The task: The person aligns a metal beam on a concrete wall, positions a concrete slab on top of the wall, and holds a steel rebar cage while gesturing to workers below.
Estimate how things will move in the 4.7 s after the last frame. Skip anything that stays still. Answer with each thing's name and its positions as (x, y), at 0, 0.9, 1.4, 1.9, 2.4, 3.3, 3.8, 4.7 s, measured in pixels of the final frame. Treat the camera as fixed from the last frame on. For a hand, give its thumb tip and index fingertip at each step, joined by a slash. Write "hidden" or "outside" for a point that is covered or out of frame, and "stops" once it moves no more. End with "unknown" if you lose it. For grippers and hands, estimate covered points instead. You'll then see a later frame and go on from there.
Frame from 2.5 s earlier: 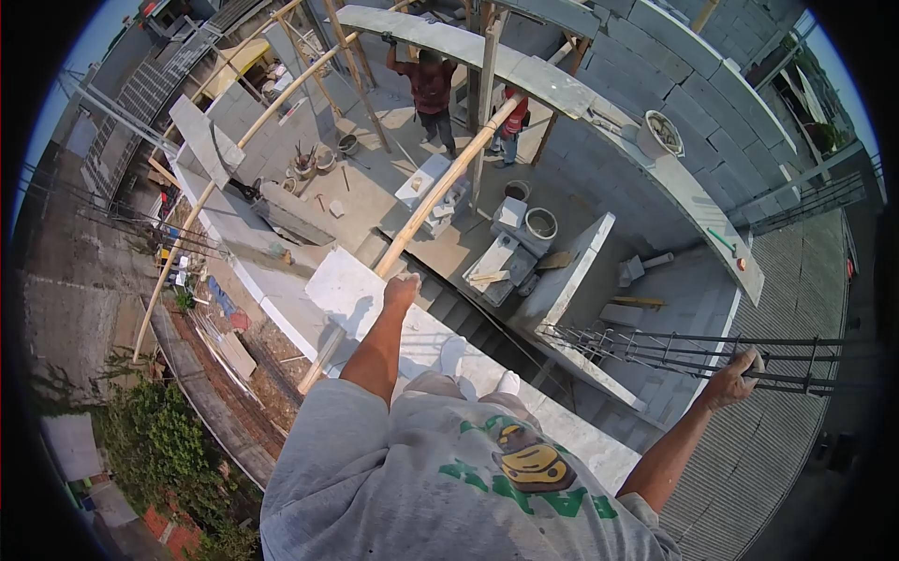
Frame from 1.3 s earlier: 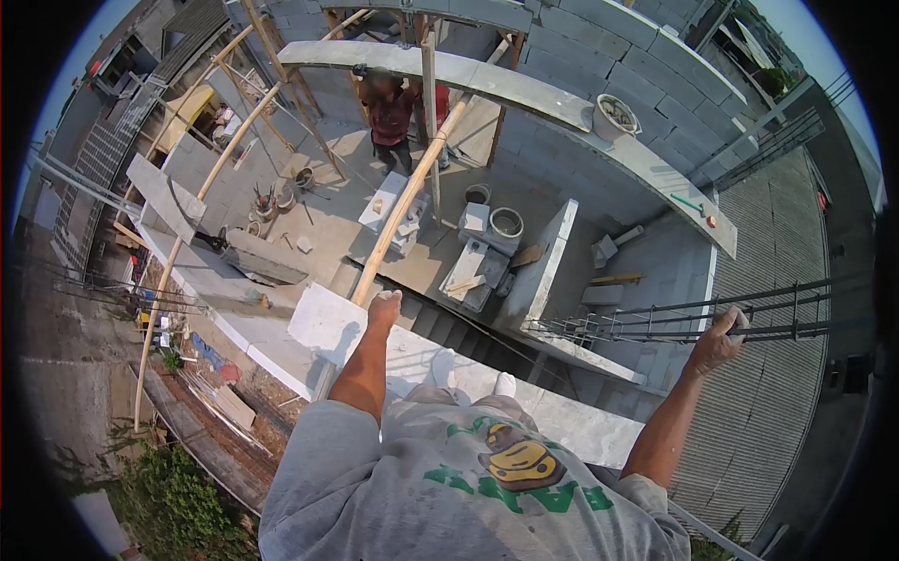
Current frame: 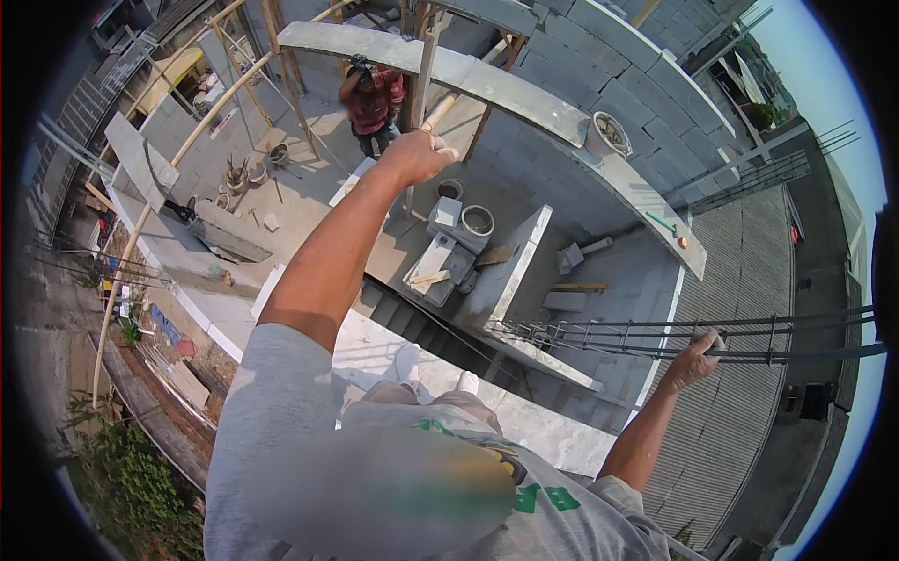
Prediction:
left hand: (455, 159)/(441, 160) (544, 537)/(543, 528) (531, 556)/outside unknown
right hand: (713, 333)/(706, 333) (703, 330)/(702, 329) (564, 268)/(565, 247) unknown

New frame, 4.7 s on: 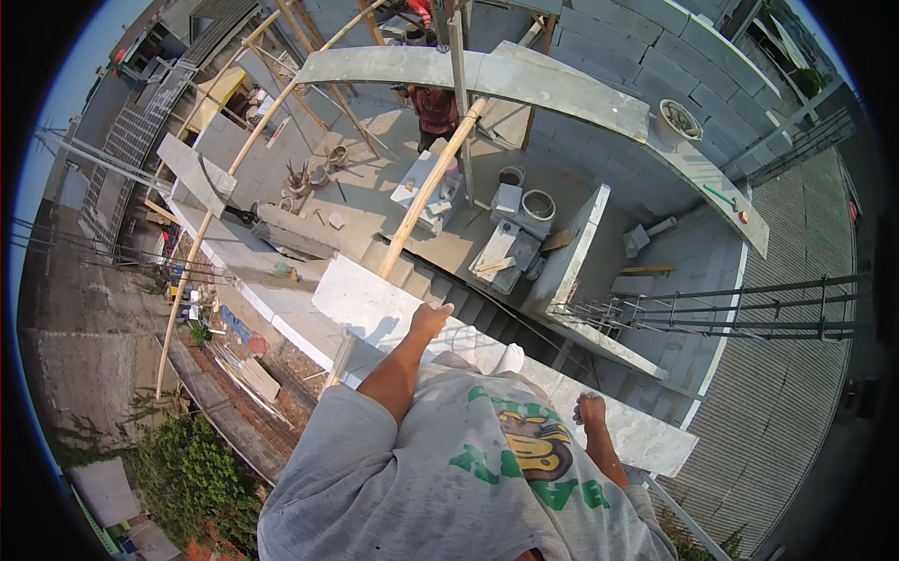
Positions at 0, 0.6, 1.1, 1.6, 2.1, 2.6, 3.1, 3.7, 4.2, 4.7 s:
left hand: (451, 306)/(442, 320) (450, 318)/(441, 330) (446, 319)/(438, 330) (429, 326)/(424, 337) (431, 322)/(425, 332) (353, 328)/(352, 330) (364, 320)/(359, 331) (366, 325)/(363, 338) (370, 324)/(367, 336) (370, 328)/(371, 338)
right hand: (582, 395)/(577, 401) (583, 386)/(580, 392) (596, 378)/(593, 385) (703, 337)/(695, 342) (777, 313)/(784, 303) (778, 303)/(773, 286) stops

